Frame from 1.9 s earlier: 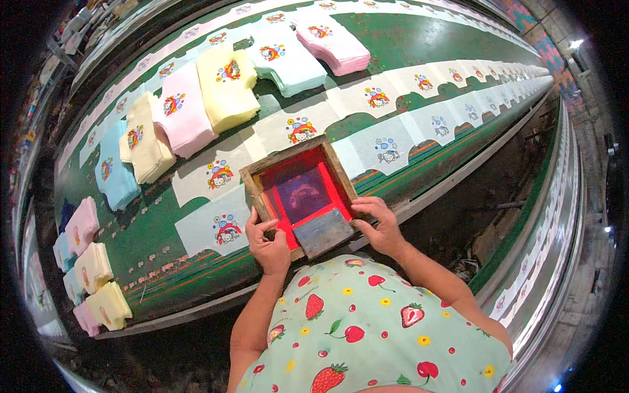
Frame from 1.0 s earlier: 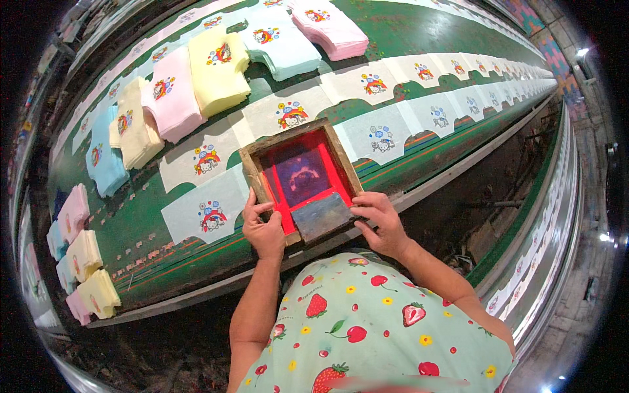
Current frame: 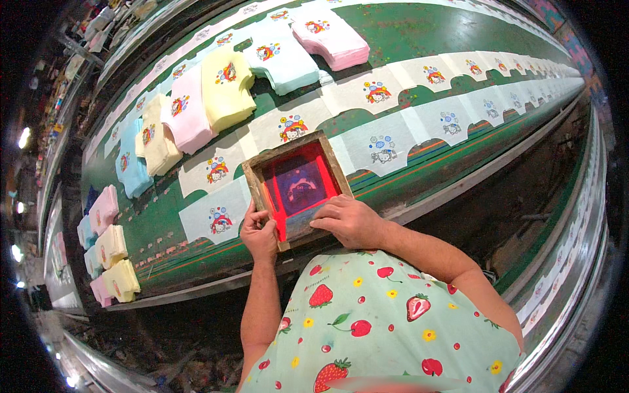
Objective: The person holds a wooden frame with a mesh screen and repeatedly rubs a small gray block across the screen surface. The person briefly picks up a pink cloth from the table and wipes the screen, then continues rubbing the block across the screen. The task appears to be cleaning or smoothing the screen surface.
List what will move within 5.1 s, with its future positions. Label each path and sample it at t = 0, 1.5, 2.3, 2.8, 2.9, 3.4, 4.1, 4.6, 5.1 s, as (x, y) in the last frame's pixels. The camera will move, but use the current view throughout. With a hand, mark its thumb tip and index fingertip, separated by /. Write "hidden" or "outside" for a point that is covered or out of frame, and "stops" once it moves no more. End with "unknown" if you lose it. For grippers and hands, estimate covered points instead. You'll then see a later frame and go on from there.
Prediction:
wooden screen-printing frame with red mesh: (299, 188) (308, 187) (373, 155) (383, 152) stops
small gray squeegee block: (309, 222) (307, 220) (394, 191) (406, 184) (407, 184) (407, 180) (388, 132) (396, 162) (411, 181)
left hand: (271, 219)/(267, 212) (283, 218)/(275, 204) (343, 190)/(341, 177) (349, 189)/(346, 178) (350, 189)/(346, 177) (358, 189)/(356, 180) (363, 184)/(359, 173) (359, 185)/(356, 173) (356, 188)/(352, 174)
right hand: (328, 231)/(316, 224) (331, 232)/(315, 221) (420, 191)/(421, 174) (434, 188)/(434, 171) (435, 187)/(435, 172) (415, 199)/(407, 186) (402, 133)/(391, 128) (407, 175)/(397, 165) (419, 201)/(413, 187)

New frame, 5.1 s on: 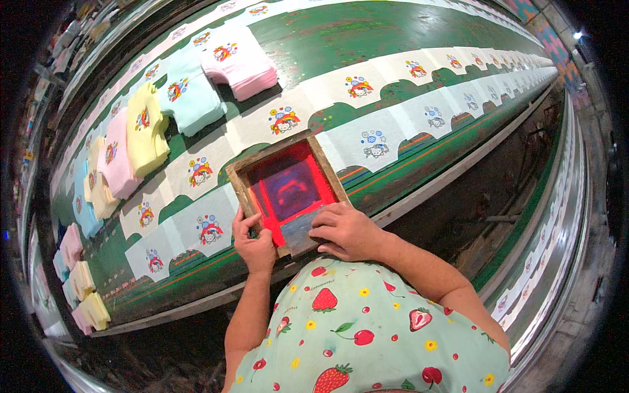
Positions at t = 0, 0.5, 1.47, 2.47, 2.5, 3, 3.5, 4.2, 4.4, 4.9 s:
wooden screen-printing frame with red mesh: (289, 192) (338, 164) (372, 150) (368, 155) (369, 155) (374, 156) (370, 154) (372, 149) (388, 140) (427, 123)
small gray squeegee block: (304, 231) (366, 201) (401, 180) (395, 184) (393, 180) (364, 122) (371, 141) (396, 182) (411, 175) (446, 152)
left hand: (263, 229)/(258, 215) (309, 205)/(307, 194) (336, 191)/(334, 182) (346, 186)/(340, 175) (346, 185)/(340, 175) (349, 183)/(344, 172) (348, 183)/(343, 172) (344, 190)/(342, 176) (363, 178)/(362, 168) (405, 154)/(406, 143)
right hand: (324, 245)/(315, 232) (391, 198)/(392, 182) (425, 188)/(424, 179) (410, 182)/(399, 176) (410, 177)/(399, 172) (380, 121)/(369, 116) (389, 145)/(378, 140) (412, 196)/(407, 181) (434, 167)/(435, 152) (465, 151)/(466, 137)

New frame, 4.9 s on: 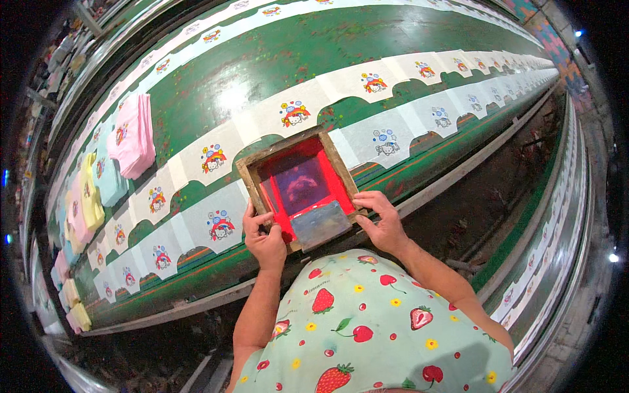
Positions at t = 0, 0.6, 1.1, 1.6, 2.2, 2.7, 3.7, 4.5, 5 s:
wooden screen-printing frame with red mesh: (299, 188) (302, 187) (304, 188) (304, 187) (308, 188) (307, 187) (379, 149) (385, 146) (375, 150)
small gray squeegee block: (320, 225) (324, 224) (319, 224) (321, 219) (297, 168) (315, 223) (403, 182) (407, 179) (402, 177)
left hand: (273, 224)/(270, 215) (276, 226)/(273, 218) (279, 226)/(278, 218) (281, 224)/(280, 217) (283, 225)/(283, 217) (282, 223)/(282, 216) (351, 182)/(351, 174) stops
right hand: (356, 220)/(356, 203) (363, 221)/(361, 205) (344, 237)/(331, 228) (343, 217)/(329, 210) (319, 167)/(302, 163) (334, 231)/(319, 222) (426, 180)/(427, 164) (428, 191)/(427, 176) (414, 186)/(404, 178)

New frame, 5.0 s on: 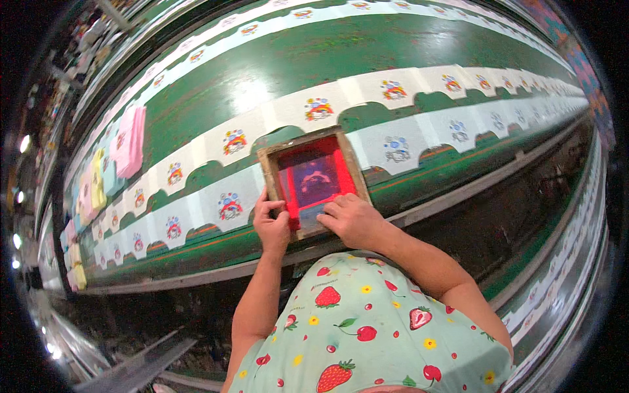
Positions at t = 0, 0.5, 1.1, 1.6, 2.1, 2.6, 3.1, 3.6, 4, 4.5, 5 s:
wooden screen-printing frame with red mesh: (313, 181) (319, 183) (316, 186) (317, 183) (346, 167) (396, 154) (387, 157) (389, 157) (394, 158) stops
small gray squeegee block: (319, 216) (317, 181) (316, 192) (321, 219) (360, 208) (409, 189) (413, 187) (406, 169) (404, 162) (405, 165) (388, 128)
left hand: (284, 211)/(283, 204) (285, 206)/(284, 197) (286, 206)/(287, 198) (291, 208)/(291, 200) (315, 201)/(315, 191) (362, 186)/(362, 177) (359, 188)/(360, 178) (363, 186)/(364, 178) (362, 180)/(360, 168) stops
right hand: (335, 227)/(324, 217) (336, 177)/(322, 175) (338, 200)/(322, 189) (340, 237)/(330, 221) (391, 211)/(394, 193) (439, 196)/(441, 178) (430, 207)/(426, 195) (417, 172)/(406, 164) (412, 158)/(396, 153) (405, 161)/(389, 158) (402, 132)/(388, 125)

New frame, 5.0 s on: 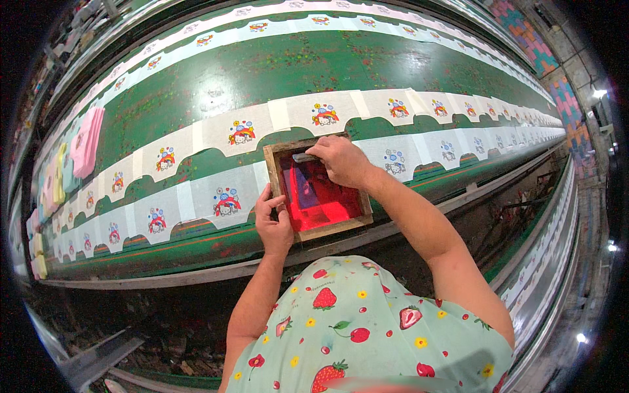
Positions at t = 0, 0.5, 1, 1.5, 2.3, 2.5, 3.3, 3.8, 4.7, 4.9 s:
wooden screen-printing frame with red mesh: (317, 186) (315, 187) (315, 183) (358, 171) (381, 168) (381, 168) (388, 174) (387, 168) (404, 162) (423, 156)
small gray squeegee block: (310, 156) (317, 195) (322, 218) (367, 206) (407, 195) (408, 193) (388, 145) (393, 168) (414, 197) (431, 189)
left hand: (282, 206)/(282, 196) (283, 212)/(282, 197) (284, 214)/(283, 198) (324, 200)/(326, 189) (356, 194)/(356, 184) (357, 195)/(356, 185) (359, 192)/(363, 184) (363, 193)/(367, 184) (373, 189)/(376, 178) (396, 180)/(400, 170)
right hand: (325, 160)/(311, 153) (333, 203)/(318, 195) (336, 231)/(327, 220) (386, 217)/(381, 207) (421, 204)/(420, 197) (422, 203)/(419, 197) (402, 145)/(393, 140) (405, 176)/(398, 168) (436, 197)/(438, 183) (451, 192)/(453, 179)

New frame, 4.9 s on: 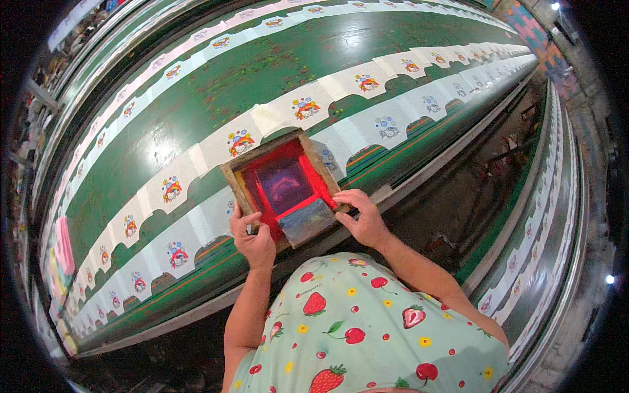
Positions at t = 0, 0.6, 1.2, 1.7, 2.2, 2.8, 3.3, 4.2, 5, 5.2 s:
wooden screen-printing frame with red mesh: (283, 186) (320, 169) (318, 172) (320, 170) (325, 172) (322, 172) (323, 170) (384, 136) (374, 139) (376, 139)
small gray squeegee block: (307, 222) (349, 198) (351, 195) (343, 197) (315, 147) (326, 172) (343, 200) (414, 159) (412, 155) (410, 156)
left hand: (261, 224)/(258, 215) (293, 206)/(291, 198) (296, 206)/(293, 198) (299, 205)/(296, 198) (295, 201)/(292, 190) (297, 201)/(295, 191) (301, 205)/(297, 191) (363, 169)/(362, 158) (358, 168)/(355, 157) (359, 167)/(356, 158)
right hand: (338, 216)/(336, 200) (376, 199)/(373, 182) (369, 204)/(365, 189) (358, 206)/(346, 199) (332, 144)/(319, 144) (342, 178)/(331, 172) (357, 217)/(346, 204) (430, 159)/(428, 145) (428, 163)/(426, 149) (421, 172)/(414, 161)

